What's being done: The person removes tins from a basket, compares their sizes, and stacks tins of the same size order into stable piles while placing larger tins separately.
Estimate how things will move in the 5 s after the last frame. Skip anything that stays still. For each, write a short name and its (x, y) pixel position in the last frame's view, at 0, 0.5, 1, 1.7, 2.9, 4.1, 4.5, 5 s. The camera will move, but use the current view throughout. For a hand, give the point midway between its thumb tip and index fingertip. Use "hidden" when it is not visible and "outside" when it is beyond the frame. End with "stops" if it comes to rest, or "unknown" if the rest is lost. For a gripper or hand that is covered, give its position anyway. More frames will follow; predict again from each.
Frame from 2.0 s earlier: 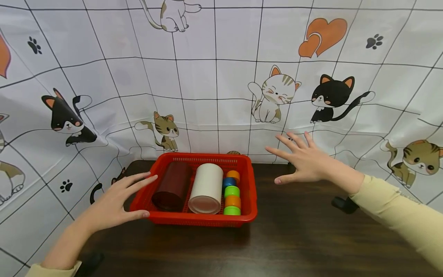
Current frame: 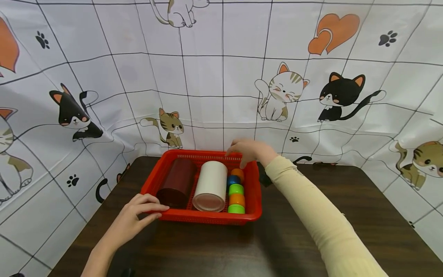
small blue tin: (234, 181) (234, 181) (234, 181) (234, 181) (231, 181) (231, 178) (233, 173) (239, 165)
right hand: (230, 162) (232, 167) (233, 173) (231, 175) (230, 180) (230, 178) (231, 172) (236, 164)

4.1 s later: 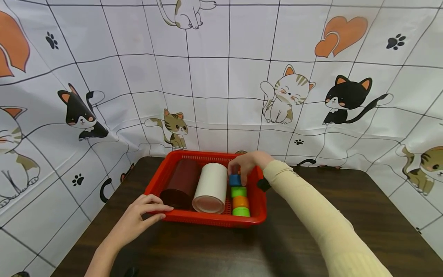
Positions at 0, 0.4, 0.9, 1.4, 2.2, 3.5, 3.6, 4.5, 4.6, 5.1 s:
small blue tin: (235, 180) (237, 175) (243, 167) (254, 163) (278, 163) (283, 172) (283, 174) (282, 182) (281, 183) (279, 188)
right hand: (233, 179) (235, 174) (240, 166) (248, 164) (272, 163) (277, 172) (276, 173) (276, 181) (276, 182) (274, 186)

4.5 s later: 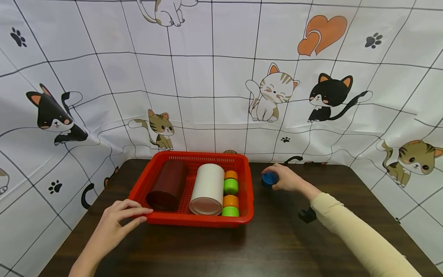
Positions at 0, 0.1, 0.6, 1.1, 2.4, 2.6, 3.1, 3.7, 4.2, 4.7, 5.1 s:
small blue tin: (269, 180) (269, 181) (266, 186) (266, 187) (266, 189) stops
right hand: (264, 180) (264, 181) (262, 184) (261, 185) (262, 188) (263, 185) (250, 164) (228, 174) (224, 180) (221, 182) (223, 185)

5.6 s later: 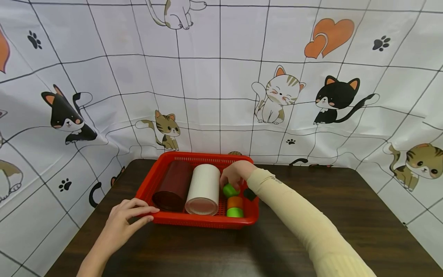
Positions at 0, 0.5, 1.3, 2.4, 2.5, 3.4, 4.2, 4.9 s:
small green tin: (230, 191) (229, 191) (230, 187) (233, 178) (234, 176) (258, 166) (272, 175) (273, 182)
right hand: (227, 190) (227, 191) (225, 186) (226, 176) (228, 173) (249, 165) (265, 173) (267, 180)

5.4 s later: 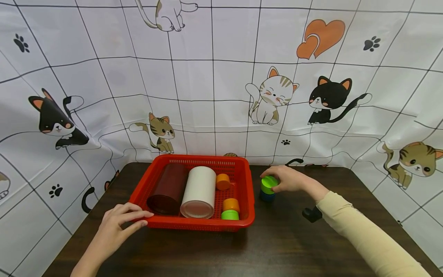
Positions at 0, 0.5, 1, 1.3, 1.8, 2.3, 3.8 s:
right hand: (263, 182) (263, 184) (264, 184) (264, 184) (265, 184) (262, 180) (221, 171)

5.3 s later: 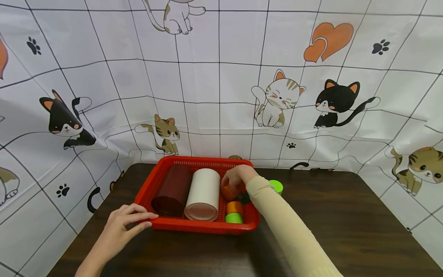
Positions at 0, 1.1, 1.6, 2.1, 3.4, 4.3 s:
small orange tin: (229, 192) (233, 175) (245, 169) (260, 168) (273, 172) (276, 179)
right hand: (225, 191) (227, 177) (240, 170) (255, 169) (267, 172) (272, 177)

